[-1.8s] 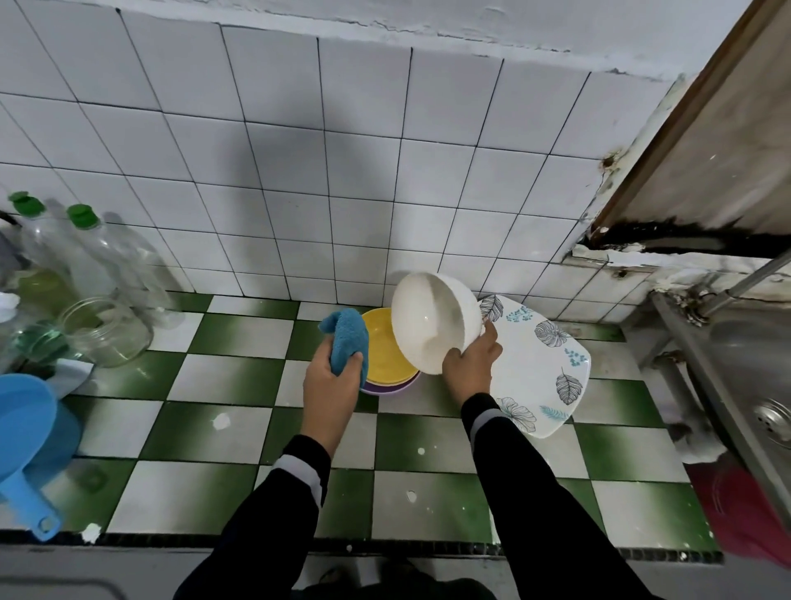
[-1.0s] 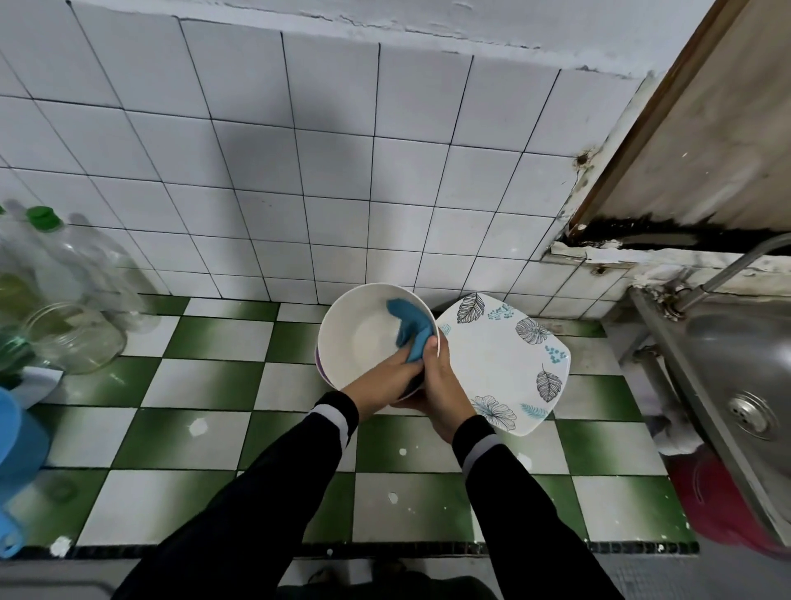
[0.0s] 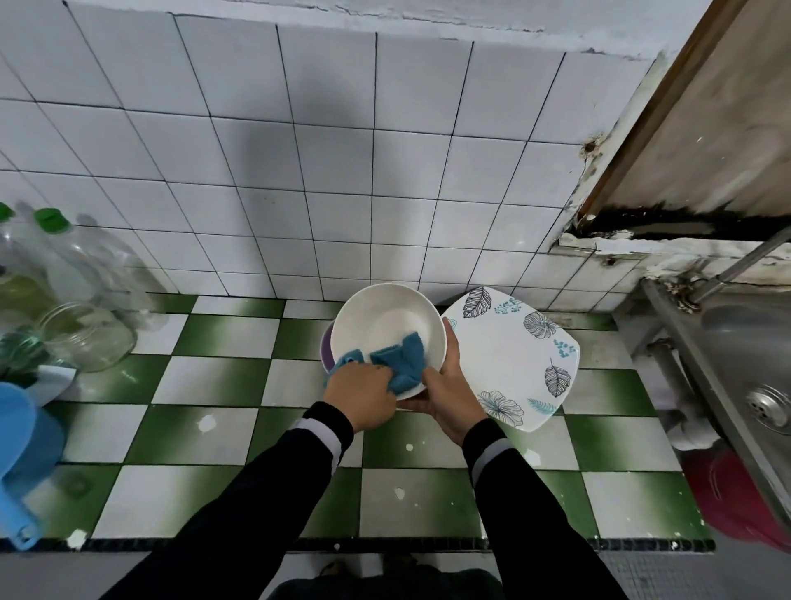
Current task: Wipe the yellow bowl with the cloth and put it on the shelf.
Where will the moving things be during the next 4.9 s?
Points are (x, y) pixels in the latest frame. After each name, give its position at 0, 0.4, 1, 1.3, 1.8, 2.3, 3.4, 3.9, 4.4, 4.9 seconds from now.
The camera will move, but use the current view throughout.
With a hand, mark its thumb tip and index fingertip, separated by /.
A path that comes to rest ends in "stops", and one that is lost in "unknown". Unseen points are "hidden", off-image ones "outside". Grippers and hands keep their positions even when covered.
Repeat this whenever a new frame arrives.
large white bowl: (388, 336) (389, 351) (382, 363) (375, 349) (389, 357) (381, 344) (385, 362) (387, 350) (406, 353) (408, 323)
blue cloth: (398, 362) (392, 346) (371, 358) (412, 367) (376, 343) (408, 373) (389, 332) (413, 377) (359, 375) (346, 392)
left hand: (388, 386)/(390, 376) (388, 341)/(389, 326) (374, 389)/(375, 365) (417, 372)/(430, 349) (371, 390)/(379, 348) (406, 370)/(421, 361) (375, 364)/(393, 336) (400, 417)/(417, 387) (404, 363)/(398, 342) (355, 335)/(374, 341)
right hand: (412, 369)/(438, 319) (412, 384)/(430, 334) (422, 386)/(422, 329) (411, 386)/(423, 328) (423, 386)/(431, 329) (411, 388)/(428, 325) (416, 389)/(425, 337) (424, 379)/(429, 313) (457, 321)/(440, 333) (461, 332)/(450, 322)

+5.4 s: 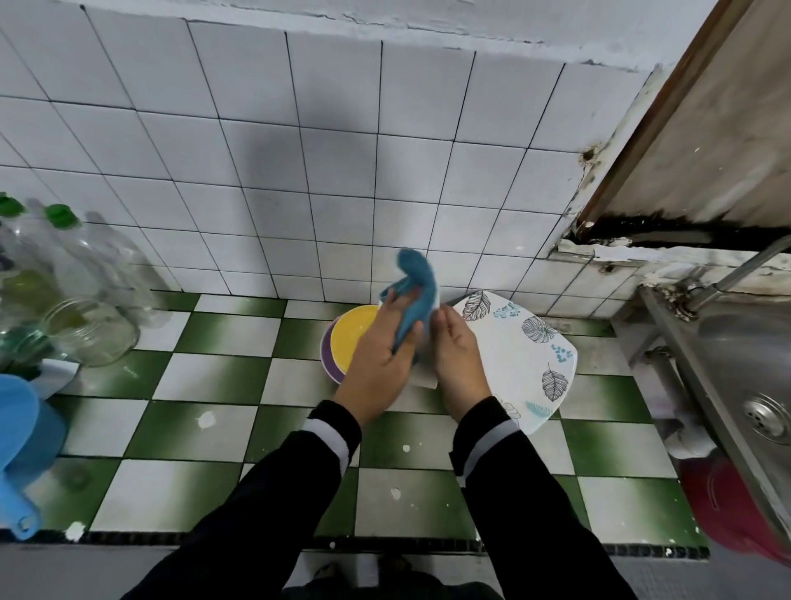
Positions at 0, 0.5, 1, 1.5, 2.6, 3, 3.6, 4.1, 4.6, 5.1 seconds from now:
large white bowl: (423, 353) (421, 373) (421, 328) (417, 337) (425, 335) (417, 337) (397, 353) (390, 354) (399, 346) (477, 383)
blue cloth: (415, 294) (427, 302) (363, 349) (389, 298) (353, 352) (396, 339) (414, 336) (409, 370) (332, 305) (401, 348)
left hand: (418, 320)/(419, 290) (423, 320)/(424, 299) (352, 325)/(361, 323) (387, 313)/(385, 293) (374, 318)/(377, 315) (424, 329)/(410, 313) (410, 368)/(417, 333) (424, 335)/(432, 346) (327, 291)/(341, 289) (414, 348)/(405, 324)
right hand: (432, 312)/(415, 313) (433, 320)/(424, 336) (474, 312)/(459, 306) (442, 311)/(436, 313) (459, 336)/(456, 332) (467, 320)/(409, 335) (451, 339)/(396, 342) (431, 328)/(386, 344) (450, 340)/(396, 337) (524, 381)/(487, 372)

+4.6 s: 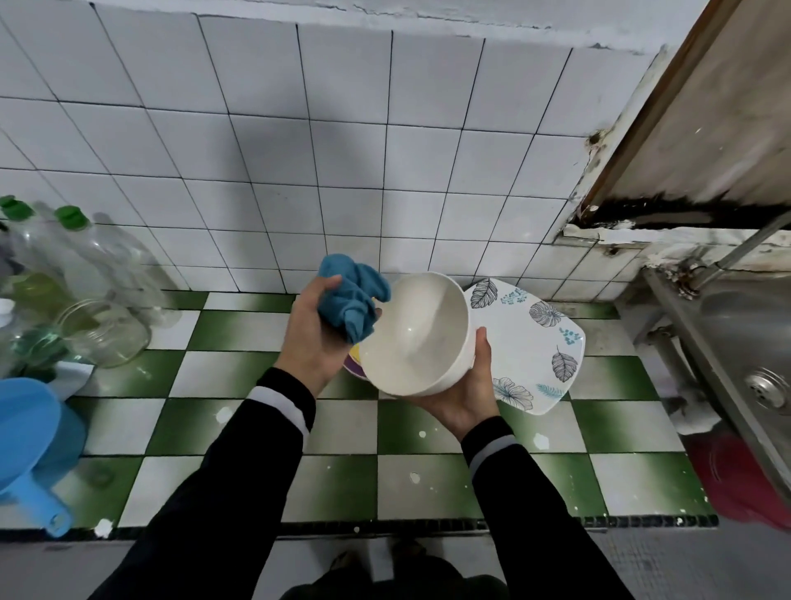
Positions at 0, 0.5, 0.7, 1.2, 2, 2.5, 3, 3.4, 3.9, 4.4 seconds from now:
large white bowl: (417, 334) (494, 368) (585, 409) outside outside outside outside outside outside outside
blue cloth: (352, 296) (420, 335) (497, 355) outside outside outside outside outside outside outside
left hand: (348, 282)/(360, 279) (433, 336)/(423, 312) (513, 363)/(501, 331) outside outside outside outside outside outside outside
right hand: (470, 325)/(412, 326) (543, 363)/(504, 357) (640, 416)/(596, 396) outside outside outside outside outside outside outside

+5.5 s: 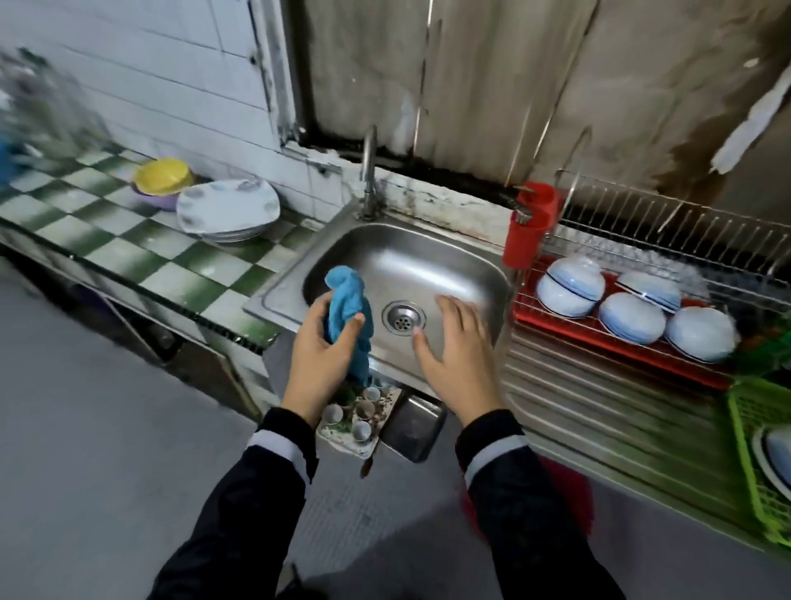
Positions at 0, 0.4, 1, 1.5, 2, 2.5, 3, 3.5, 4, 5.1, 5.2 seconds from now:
blue cloth: (349, 318) (153, 301) (41, 274) (32, 192) (48, 155) (54, 146) (58, 144) (59, 145) (50, 148) (91, 174) (101, 171)
yellow bowl: (162, 176) (162, 176) (162, 176) (162, 176) (162, 176) (158, 179) (153, 171) (137, 139) (142, 145) (98, 172) (95, 171)
left hand: (359, 314)/(356, 294) (162, 303)/(154, 281) (33, 261)/(31, 253) (28, 181)/(29, 181) (51, 150)/(53, 149) (59, 139)/(63, 138) (60, 137)/(68, 137) (59, 137)/(70, 139) (47, 134)/(63, 141) (90, 167)/(105, 177) (96, 165)/(120, 168)
right hand: (416, 329)/(437, 296) (238, 312)/(263, 289) (124, 263)/(143, 245) (106, 194)/(128, 185) (128, 164)/(154, 167) (167, 180)/(187, 182) (171, 167)/(182, 166) (150, 148)/(156, 146) (146, 163)/(150, 162) (103, 164)/(120, 187) (119, 173)/(111, 177)

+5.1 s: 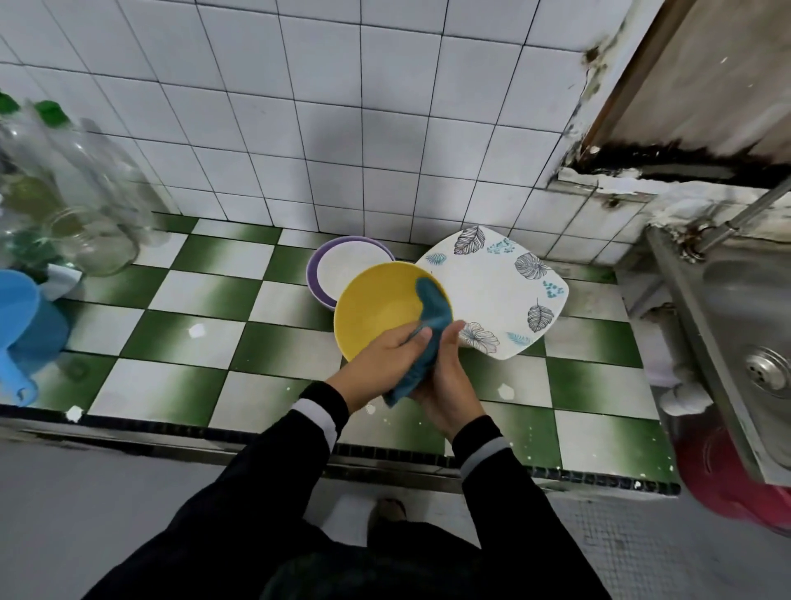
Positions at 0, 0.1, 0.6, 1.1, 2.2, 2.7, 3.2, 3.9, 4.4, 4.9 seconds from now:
blue cloth: (424, 336) (425, 323) (398, 305) (428, 334) (404, 288) (398, 271) (413, 308) (454, 327) (440, 357) (417, 327)
yellow bowl: (389, 318) (383, 317) (401, 319) (410, 316) (425, 323) (407, 333) (424, 329) (423, 318) (438, 324) (427, 335)
left hand: (430, 328)/(445, 334) (435, 321)/(441, 303) (411, 336)/(393, 302) (419, 350)/(409, 348) (384, 267)/(410, 269) (417, 308)/(406, 272) (416, 334)/(418, 299) (468, 338)/(474, 338) (442, 358)/(433, 373) (426, 354)/(423, 329)
right hand: (449, 315)/(410, 324) (460, 317)/(408, 318) (457, 308)/(436, 299) (467, 299)/(443, 300) (456, 310)/(455, 290) (446, 315)/(443, 296) (450, 315)/(453, 295) (481, 312)/(459, 304) (478, 308)/(475, 297) (458, 313)/(459, 302)

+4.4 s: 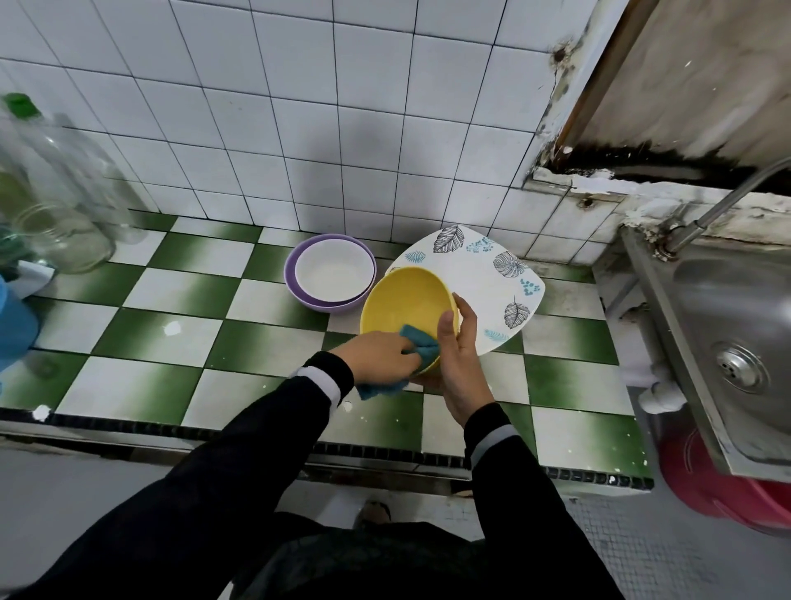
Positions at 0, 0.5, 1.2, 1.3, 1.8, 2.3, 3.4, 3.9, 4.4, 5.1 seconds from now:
blue cloth: (412, 351) (391, 322) (405, 337) (381, 332) (357, 336) (415, 296) (400, 330) (408, 326) (421, 311) (399, 332)
yellow bowl: (408, 317) (397, 328) (414, 304) (430, 310) (441, 292) (431, 311) (432, 298) (432, 298) (433, 357) (433, 307)
left hand: (413, 352)/(405, 367) (399, 348)/(397, 324) (429, 345)/(427, 325) (418, 320)/(417, 303) (369, 305)/(376, 303) (430, 294)/(422, 260) (407, 317)/(399, 295) (401, 290)/(413, 296) (423, 297)/(421, 275) (405, 325)/(398, 302)
right hand: (445, 300)/(446, 291) (426, 305)/(430, 295) (476, 302)/(443, 303) (482, 311)/(441, 315) (499, 304)/(486, 282) (436, 298)/(417, 290) (465, 291)/(458, 282) (445, 293)/(436, 292) (440, 298)/(418, 298) (472, 303)/(466, 291)

